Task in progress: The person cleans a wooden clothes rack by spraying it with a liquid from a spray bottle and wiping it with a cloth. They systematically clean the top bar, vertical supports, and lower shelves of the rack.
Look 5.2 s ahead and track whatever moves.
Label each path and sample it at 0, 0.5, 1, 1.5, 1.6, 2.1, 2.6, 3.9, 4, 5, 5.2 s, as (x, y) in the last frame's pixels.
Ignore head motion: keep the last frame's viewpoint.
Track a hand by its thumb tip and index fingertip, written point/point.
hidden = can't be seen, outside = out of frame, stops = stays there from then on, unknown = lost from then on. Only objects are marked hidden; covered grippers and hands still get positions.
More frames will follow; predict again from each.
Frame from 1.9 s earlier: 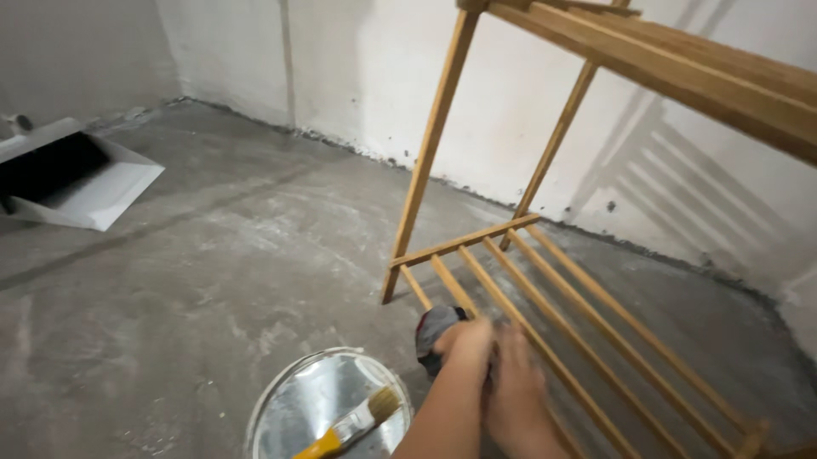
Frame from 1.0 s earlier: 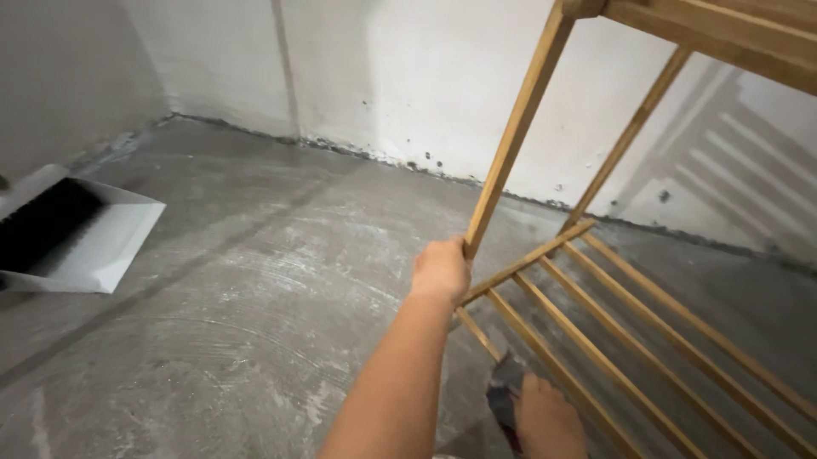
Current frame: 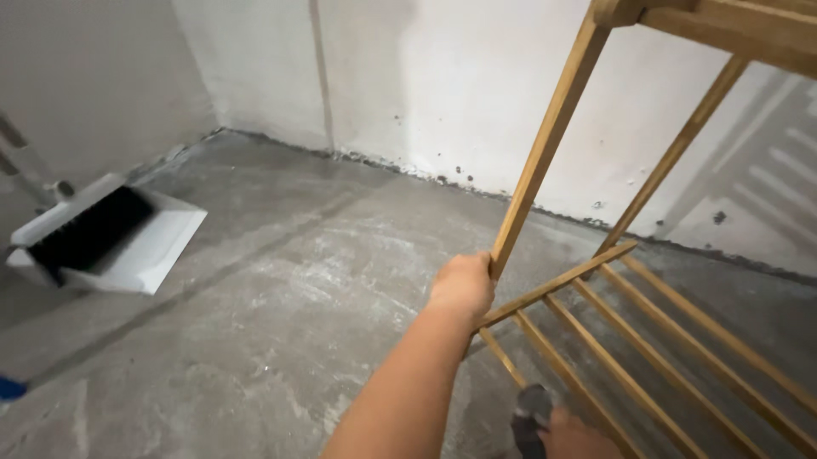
grey, black and red cloth: (531, 418) (492, 362) (480, 353) (479, 361) (472, 371) (529, 413) (504, 388) (535, 419) (536, 423) (546, 380) (519, 351)
left hand: (488, 279)/(490, 272) (491, 278)/(488, 261) (494, 280)/(487, 260) (499, 268)/(493, 261) (499, 268)/(495, 259) (497, 272)/(492, 262) (495, 321)/(484, 279) (490, 391)/(476, 397) (498, 388)/(485, 392) (499, 292)/(491, 287) (495, 296)/(489, 286)
right hand: (539, 431)/(556, 425) (496, 366)/(509, 364) (489, 346)/(496, 338) (488, 362)/(498, 353) (477, 339)/(486, 336) (535, 412)/(544, 395) (512, 382)/(520, 377) (538, 398)/(535, 411) (542, 400)/(536, 411) (555, 378)/(565, 375) (541, 326)/(542, 327)

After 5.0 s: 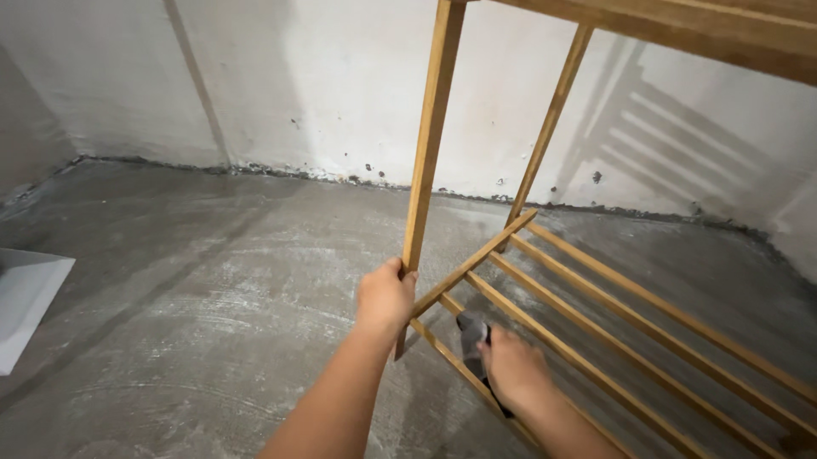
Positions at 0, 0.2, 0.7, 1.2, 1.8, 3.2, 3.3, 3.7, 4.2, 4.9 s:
grey, black and red cloth: (475, 347) (447, 326) (444, 312) (583, 416) (445, 313) outside outside (502, 336) (658, 415) (480, 306)
left hand: (412, 274)/(405, 271) (409, 278)/(403, 271) (411, 278)/(405, 275) (420, 275)/(414, 268) (417, 284)/(409, 281) (461, 315)/(452, 296) (456, 316)/(448, 296) (454, 327)/(446, 302) (458, 325)/(461, 283) (460, 339)/(447, 293)
right hand: (482, 343)/(492, 338) (462, 298)/(465, 298) (439, 310)/(458, 299) (581, 426)/(601, 406) (448, 312)/(464, 307) outside outside (505, 349)/(518, 327) (668, 401)/(678, 385) (492, 309)/(502, 312)

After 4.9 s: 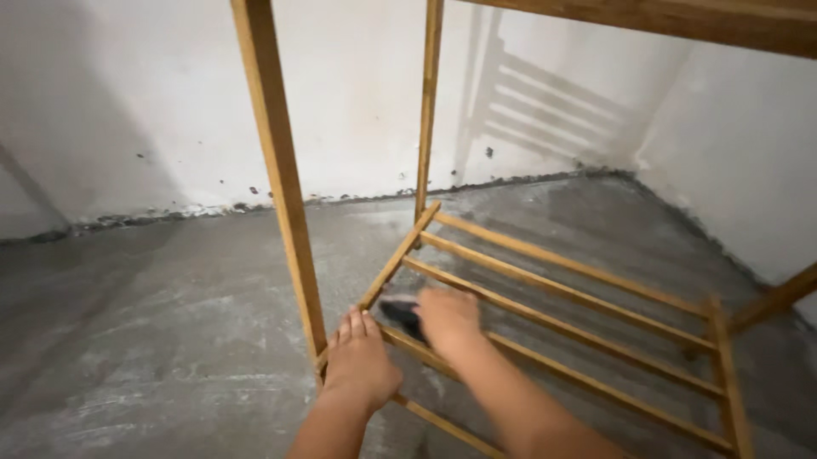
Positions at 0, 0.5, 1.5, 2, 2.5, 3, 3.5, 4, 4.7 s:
grey, black and red cloth: (403, 312) (521, 359) (616, 360) (314, 181) (326, 256) (324, 281) (288, 100) (328, 318) (296, 376)
left hand: (384, 363)/(361, 312) (380, 340)/(360, 301) (320, 364)/(327, 351) (313, 305)/(303, 241) (278, 343)/(262, 296) (289, 305)/(283, 265) (263, 277)/(257, 246) (281, 334)/(283, 312) (274, 377)/(282, 372)
right hand: (416, 313)/(429, 311) (529, 356)/(539, 356) (650, 359)/(637, 338) (298, 153)/(336, 151) (311, 262)/(334, 246) (295, 279)/(321, 257) (262, 90)/(282, 95) (310, 310)/(327, 303) (331, 386)/(328, 347)

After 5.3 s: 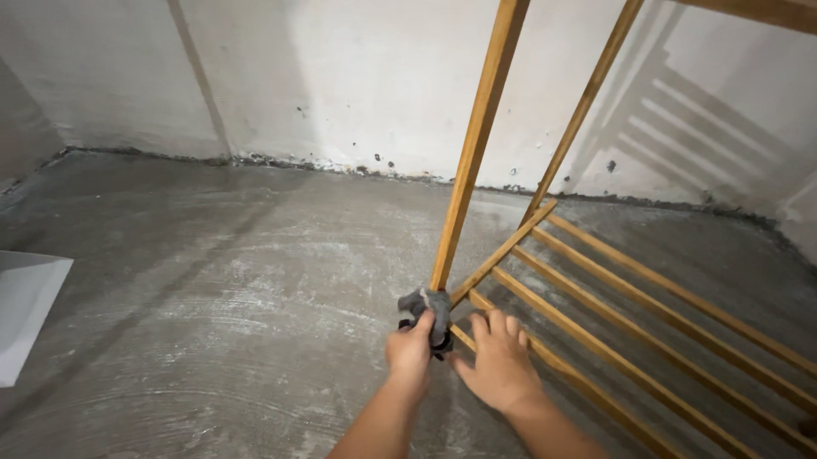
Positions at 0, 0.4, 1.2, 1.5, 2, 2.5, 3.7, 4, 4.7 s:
grey, black and red cloth: (430, 319) (411, 352) (436, 336) (428, 337) (416, 351) (421, 351) (431, 349) (437, 368) (456, 311)
left hand: (430, 310)/(431, 323) (406, 353)/(407, 351) (442, 307)/(427, 330) (430, 313)/(422, 325) (408, 331)/(413, 330) (415, 326)/(422, 331) (431, 332)/(420, 334) (435, 333)/(420, 336) (438, 280)/(428, 268)
right hand: (451, 359)/(470, 313) (450, 357)/(467, 321) (453, 359)/(468, 325) (454, 354)/(467, 325) (453, 356)/(466, 327) (454, 358)/(466, 328) (455, 351)/(467, 335) (457, 346)/(463, 316) (458, 309)/(464, 300)

